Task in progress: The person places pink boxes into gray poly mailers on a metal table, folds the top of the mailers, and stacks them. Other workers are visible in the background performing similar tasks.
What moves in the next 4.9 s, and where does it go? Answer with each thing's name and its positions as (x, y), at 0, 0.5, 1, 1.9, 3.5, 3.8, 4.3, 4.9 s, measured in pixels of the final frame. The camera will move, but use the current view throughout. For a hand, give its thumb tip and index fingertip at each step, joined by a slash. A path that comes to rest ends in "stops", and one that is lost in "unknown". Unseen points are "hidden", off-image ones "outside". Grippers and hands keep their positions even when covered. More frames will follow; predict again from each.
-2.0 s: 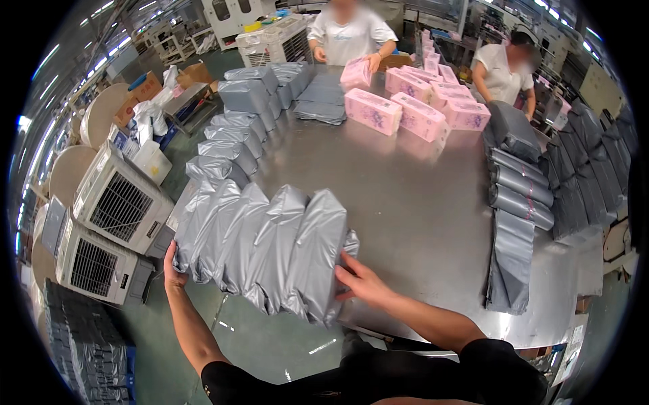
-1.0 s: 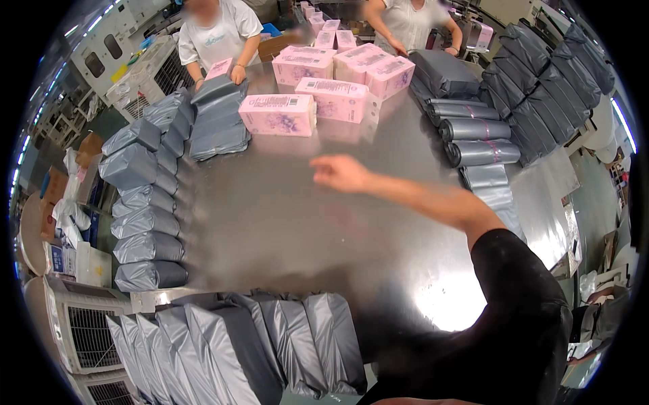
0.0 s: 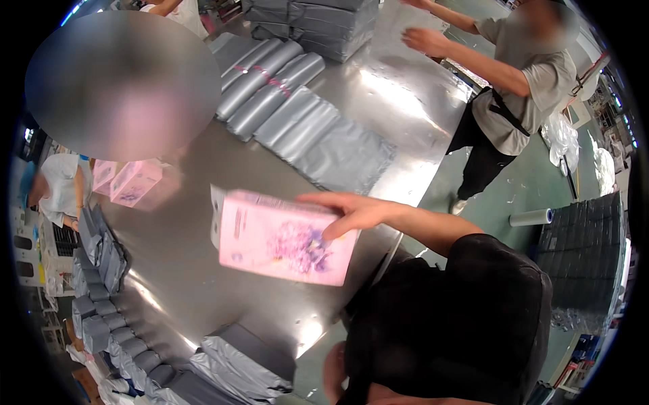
pink tissue box: (286, 239) (393, 197) (383, 199) hidden hidden hidden hidden hidden
gray poly mailer: (338, 152) (321, 147) (320, 140) (338, 160) (328, 167) (329, 194) (211, 394) (213, 399)
left hand: (335, 347)/(334, 341) (341, 196)/(336, 188) (327, 185)/(324, 185) (363, 215)/(361, 217) (334, 205)/(334, 207) (334, 235)/(312, 231) outside (252, 358)/(228, 368)
right hand: (328, 237)/(300, 201) (426, 204)/(405, 179) (369, 149)/(365, 144) (399, 197)/(396, 190) (367, 155)/(368, 154) (371, 189)/(346, 176) (217, 258)/(203, 251) (151, 182)/(142, 166)

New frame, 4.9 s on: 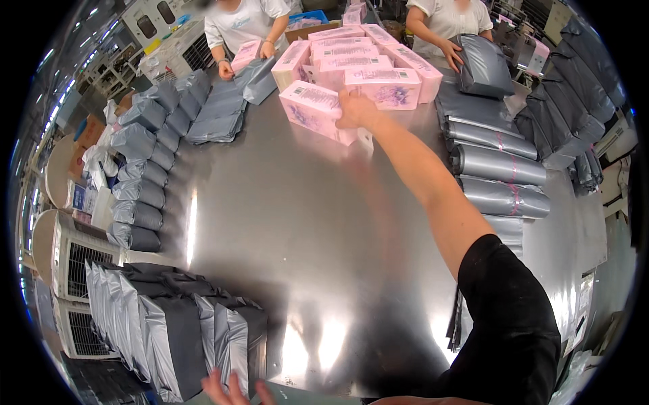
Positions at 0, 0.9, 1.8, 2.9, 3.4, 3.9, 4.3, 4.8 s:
pink tissue box: (316, 111) (402, 215) (474, 359) (470, 354) (470, 354) hidden hidden hidden
gray poly mailer: (502, 233) (502, 233) (500, 283) (489, 288) (475, 292) (486, 308) (484, 298) (487, 303)
left hand: (263, 381)/(232, 369) (402, 253)/(384, 199) (454, 320)/(455, 314) (456, 322)/(455, 315) (443, 351)/(442, 339) (433, 357)/(431, 357) (439, 352)/(436, 348) (440, 362)/(439, 354)
right hand: (341, 124)/(346, 100) (462, 346)/(451, 339) (493, 363)/(501, 336) (494, 324)/(500, 317) (494, 333)/(498, 323) (489, 354)/(488, 347) (465, 352)/(465, 348) (457, 377)/(459, 374)

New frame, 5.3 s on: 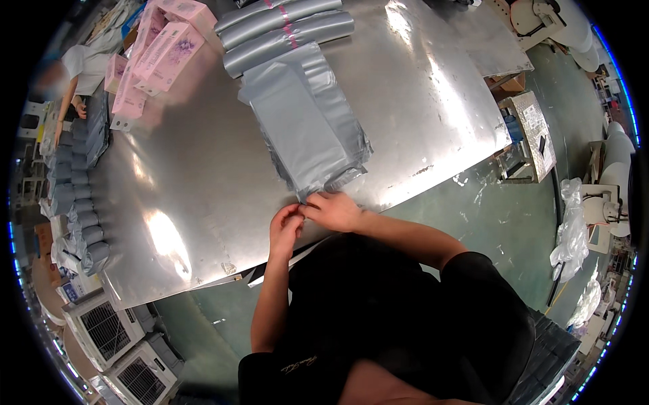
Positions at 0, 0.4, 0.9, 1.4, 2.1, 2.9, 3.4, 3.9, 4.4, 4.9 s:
gray poly mailer: (301, 130) (301, 135) (300, 133) (300, 132) (294, 132) (171, 241) stops
pink tissue box: (172, 57) (172, 57) (172, 57) (172, 57) (172, 57) (172, 57) (156, 128) (334, 187) (336, 192) (337, 186)
gray poly mailer: hidden hidden hidden hidden hidden (296, 121) (296, 121) (296, 121) (307, 108) (304, 103)
left hand: (299, 212)/(300, 207) (279, 212)/(279, 205) (293, 209)/(302, 196) (294, 204)/(305, 192) (277, 175)/(277, 177) (193, 268)/(164, 261) (200, 233)/(147, 229) (312, 199)/(290, 174) (286, 159)/(287, 150) (281, 164)/(279, 158)
right hand: (315, 215)/(306, 208) (424, 240)/(424, 237) (364, 229)/(362, 224) (381, 167)/(360, 170) (335, 145)/(336, 144) (180, 124)/(172, 118) (167, 122)/(169, 114) (343, 189)/(347, 149) (345, 179)/(349, 158) (346, 141)/(346, 135)

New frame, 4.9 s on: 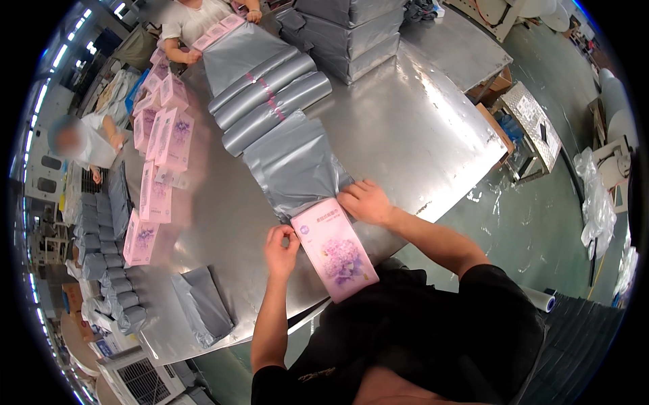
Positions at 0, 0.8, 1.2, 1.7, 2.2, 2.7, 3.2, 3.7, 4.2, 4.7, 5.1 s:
gray poly mailer: (299, 174) (305, 170) (303, 167) (332, 230) (315, 191) (309, 191) (304, 196) (307, 201) (276, 254) (201, 294) (190, 293)
left hand: (290, 230)/(287, 225) (302, 214)/(301, 203) (297, 225)/(295, 221) (322, 269)/(316, 262) (320, 255)/(317, 256) (320, 263)/(320, 258) (305, 267)/(316, 256) (290, 248)/(295, 248) (270, 294)/(263, 278) (227, 321)/(204, 313) (216, 318)/(191, 311)
right hand: (344, 200)/(342, 195) (347, 187)/(346, 184) (355, 202)/(351, 196) (372, 245)/(370, 239) (347, 255)/(342, 250) (329, 267)/(327, 263) (387, 226)/(370, 224) (353, 213)/(355, 217) (307, 271)/(296, 243) (193, 228)/(181, 224) (163, 207)/(150, 208)

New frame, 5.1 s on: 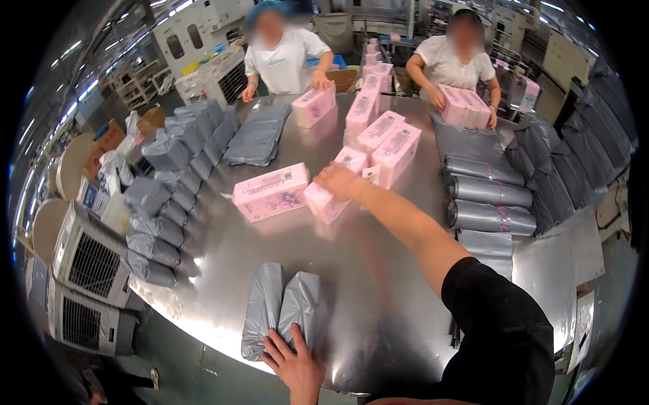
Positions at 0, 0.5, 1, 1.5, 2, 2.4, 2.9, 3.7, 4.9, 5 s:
gray poly mailer: (302, 309) (289, 323) stops
pink tissue box: (335, 186) (453, 326) (498, 353) (474, 358) (474, 358) hidden hidden hidden hidden hidden
gray poly mailer: (487, 253) (487, 253) (485, 280) (490, 274) (484, 286) (480, 300) (483, 299) (498, 308) (325, 324) (320, 326)
left hand: (312, 355)/(292, 331) (435, 364)/(417, 327) (456, 327)/(461, 319) (458, 308)/(456, 308) (450, 327)/(448, 322) (439, 354)/(438, 351) (441, 357)/(441, 355) (454, 357)/(467, 351) (329, 375)/(348, 364) (328, 374)/(345, 364)
right hand: (331, 197)/(314, 183) (470, 313)/(462, 292) (506, 357)/(510, 331) (499, 319)/(502, 313) (490, 329)/(495, 324) (491, 356)/(494, 352) (456, 356)/(455, 348) (513, 351)/(510, 345) (338, 354)/(342, 322) (344, 333)/(347, 312)

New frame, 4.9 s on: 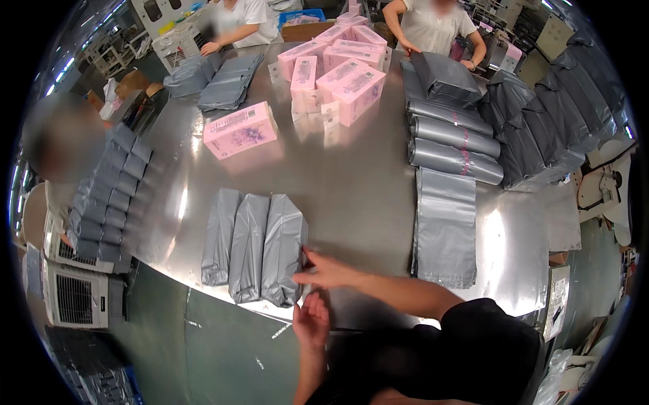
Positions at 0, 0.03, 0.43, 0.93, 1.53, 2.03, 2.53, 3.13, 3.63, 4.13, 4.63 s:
pink tissue box: (359, 93) (359, 93) (366, 94) (406, 246) (456, 312) (441, 304) (441, 304) hidden hidden hidden hidden
gray poly mailer: (445, 231) (445, 231) (445, 231) (445, 231) (448, 232) (447, 222) (447, 224) (438, 247) (443, 243) (452, 249) (444, 255)
left hand: (292, 306)/(309, 295) (291, 305)/(306, 295) (320, 297)/(324, 288) (390, 279)/(367, 239) (425, 277)/(426, 266) (413, 247)/(413, 245) (423, 270)/(421, 260) (401, 291)/(398, 287) (409, 296)/(409, 294) (414, 297)/(429, 291) (405, 303)/(412, 299)
right hand: (296, 279)/(303, 251) (302, 259)/(308, 241) (350, 111)/(346, 104) (456, 208)/(447, 208) (470, 315)/(467, 296) (467, 277)/(470, 267) (458, 274)/(462, 269) (448, 313)/(454, 307) (421, 298)/(421, 293) (479, 341)/(474, 334) (469, 302)/(466, 297)

